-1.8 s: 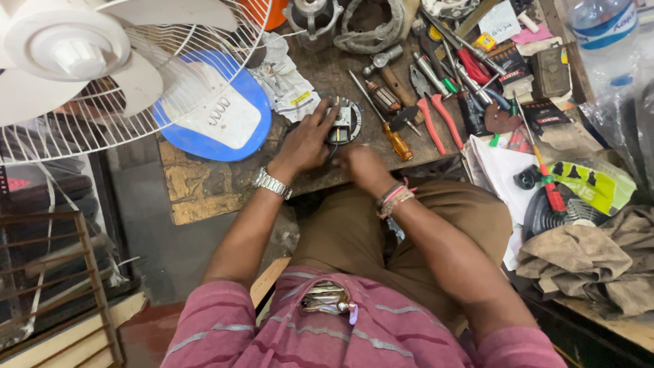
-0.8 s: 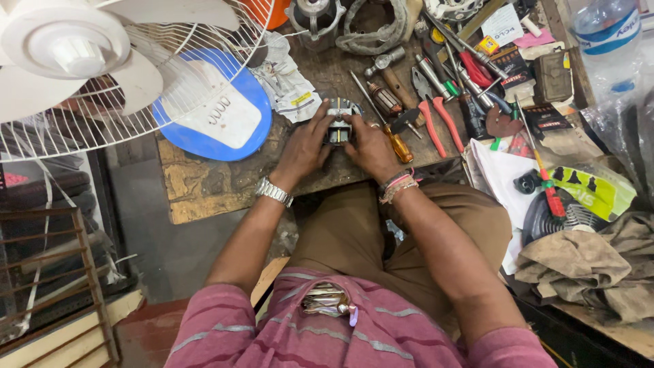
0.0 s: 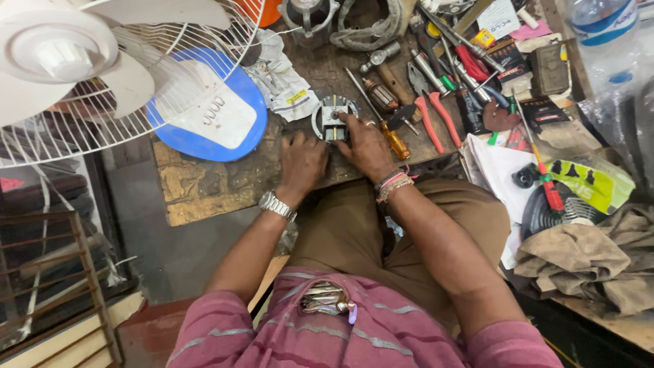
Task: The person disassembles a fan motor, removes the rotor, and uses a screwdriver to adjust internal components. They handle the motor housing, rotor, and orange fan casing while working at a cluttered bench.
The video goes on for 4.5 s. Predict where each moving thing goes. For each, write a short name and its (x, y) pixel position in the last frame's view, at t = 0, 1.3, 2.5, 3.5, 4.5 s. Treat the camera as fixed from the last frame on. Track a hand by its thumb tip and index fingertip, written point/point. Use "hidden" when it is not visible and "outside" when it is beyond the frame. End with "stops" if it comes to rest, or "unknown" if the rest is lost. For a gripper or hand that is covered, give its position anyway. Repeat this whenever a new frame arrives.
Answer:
silver metal motor housing bracket: (334, 119) (333, 105) (356, 111) (339, 74) (315, 143)
left hand: (329, 151)/(324, 152) (325, 107)/(320, 110) (344, 112)/(346, 78) (324, 71)/(319, 52) (314, 149)/(294, 122)
right hand: (337, 142)/(342, 113) (351, 133)/(341, 109) (357, 113)/(357, 113) (344, 119)/(348, 115) (385, 133)/(406, 107)

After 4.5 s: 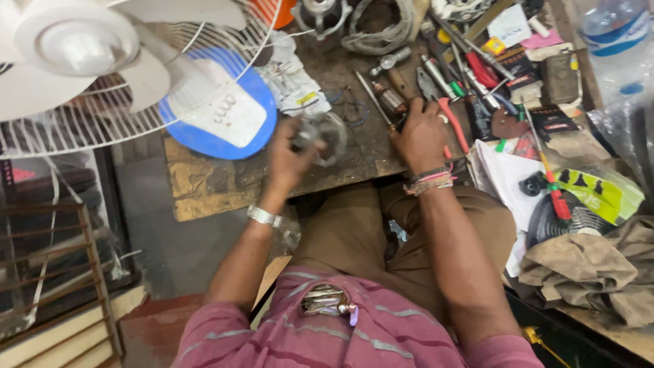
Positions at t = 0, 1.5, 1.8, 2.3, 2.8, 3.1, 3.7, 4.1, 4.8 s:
silver metal motor housing bracket: (321, 138) (341, 152) (341, 152) (341, 152) (341, 152) (341, 152) (341, 152) (334, 152) (406, 99)
rotor with copper windings and shaft: (390, 100) (380, 85) (375, 88) (386, 84) (399, 105) (395, 105) stops
left hand: (321, 143)/(302, 115) (302, 130)/(293, 127) (302, 98)/(295, 95) (324, 65)/(324, 74) (317, 107)/(312, 117) (307, 132)/(301, 129) (274, 73)/(253, 53) (266, 51)/(243, 43) (322, 116)/(267, 87)
right hand: (390, 130)/(413, 105) (391, 112)/(411, 83) (387, 114)/(408, 85) (395, 110)/(415, 80) (394, 129)/(420, 106) (391, 139)/(421, 108) (378, 129)/(385, 105) (345, 169)/(332, 139) (407, 116)/(427, 82)

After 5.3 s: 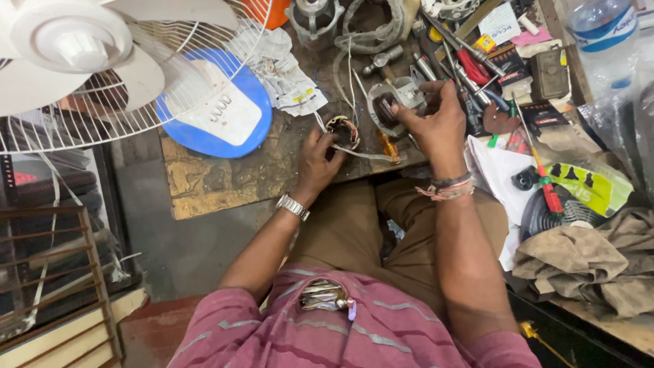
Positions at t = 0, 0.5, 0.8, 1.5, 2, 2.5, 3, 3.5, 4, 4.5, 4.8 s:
silver metal motor housing bracket: (396, 104) (378, 116) (391, 100) (389, 95) (402, 82) (393, 80) (384, 86) (359, 102) (349, 98) (338, 117) (321, 126)
left hand: (344, 151)/(333, 139) (330, 131)/(321, 117) (315, 136)/(314, 133) (342, 120)/(348, 103) (347, 102)/(344, 105) (367, 112)/(369, 96) (361, 105)/(358, 111) (342, 113)/(348, 88) (344, 134)/(345, 115) (268, 134)/(263, 133) (310, 172)/(278, 127)
right hand: (396, 108)/(425, 92) (391, 119)/(393, 103) (401, 108)/(408, 91) (414, 101)/(405, 87) (424, 96)/(421, 76) (402, 105)/(421, 68) (399, 105)/(410, 69) (373, 116)/(380, 86) (355, 127)/(373, 91) (335, 145)/(343, 109) (321, 160)/(316, 134)

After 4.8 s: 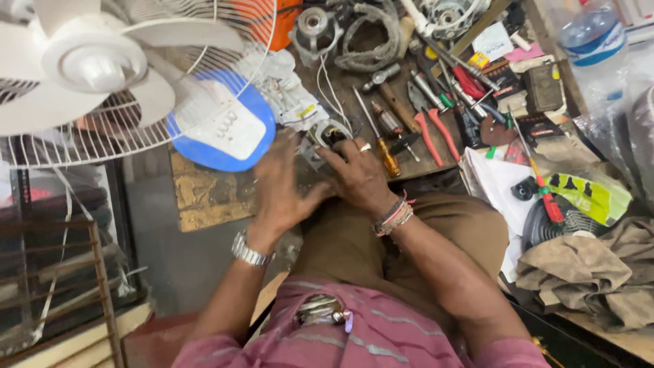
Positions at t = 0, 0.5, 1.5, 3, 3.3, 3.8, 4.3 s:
silver metal motor housing bracket: (325, 141) (310, 149) (329, 144) (331, 135) (335, 134) (341, 139) (339, 139)
stator coil with white wires: (335, 138) (335, 138) (341, 153) (344, 147) stops
left hand: (315, 185)/(285, 142) (313, 172)/(294, 128) (329, 166)/(315, 125) (332, 157)/(319, 116) (333, 157)/(321, 112) (334, 163)/(326, 115) (333, 166)/(327, 118)
right hand: (325, 173)/(321, 149) (348, 124)/(357, 101) (360, 142)/(350, 121) (353, 136)/(352, 115) (354, 136)/(354, 126) (362, 130)/(357, 132) (360, 135)/(356, 126)

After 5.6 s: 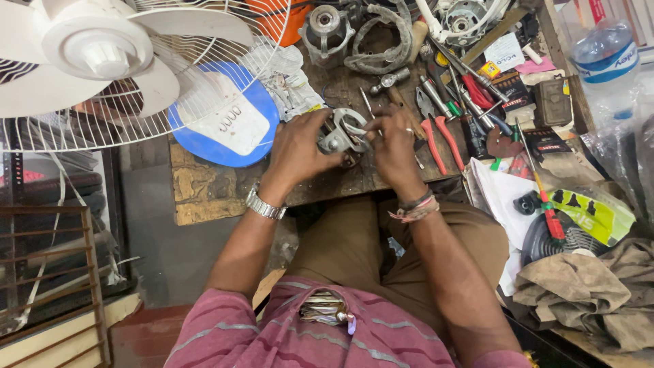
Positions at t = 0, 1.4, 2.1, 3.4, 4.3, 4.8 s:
silver metal motor housing bracket: (344, 132) (344, 141) (338, 142) (344, 139) (336, 130) (345, 117)
stator coil with white wires: (350, 150) (344, 156) (342, 155) (346, 147) (348, 145) (355, 131)
left hand: (340, 155)/(328, 110) (342, 159)/(334, 116) (314, 166)/(309, 159) (377, 210)/(374, 193) (328, 125)/(328, 112) (319, 107)/(350, 105)
right hand: (368, 135)/(370, 129) (381, 114)/(381, 105) (330, 163)/(351, 136) (364, 173)/(383, 150) (339, 160)/(363, 120) (350, 149)/(365, 107)

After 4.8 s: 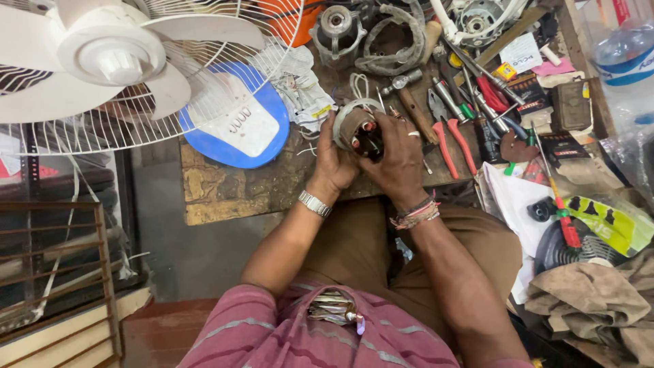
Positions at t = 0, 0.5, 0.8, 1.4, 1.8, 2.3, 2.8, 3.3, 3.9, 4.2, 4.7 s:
silver metal motor housing bracket: (355, 121) (358, 120) (361, 120) (352, 109) (358, 107) (364, 108) (365, 108) (345, 111) (325, 142) (349, 149) (338, 151)
stator coil with white wires: (365, 135) (366, 130) (365, 131) (367, 123) (370, 124) (372, 125) (372, 123) (356, 123) (330, 149) (351, 157) (341, 159)
left hand: (329, 111)/(360, 109) (335, 105)/(368, 104) (337, 109)/(368, 109) (324, 98)/(356, 94) (331, 98)/(356, 96) (341, 100)/(359, 97) (342, 102)/(360, 98) (357, 130)/(335, 97) (346, 161)/(307, 124) (362, 171)/(335, 127) (276, 128)/(272, 113)
right hand: (360, 153)/(376, 111) (363, 150)/(381, 107) (364, 149)/(377, 107) (361, 158)/(396, 97) (362, 148)/(395, 101) (365, 143)/(392, 108) (367, 143)/(393, 106) (365, 157)/(388, 105) (397, 136)/(396, 127) (397, 137)/(396, 123) (395, 149)/(405, 118)

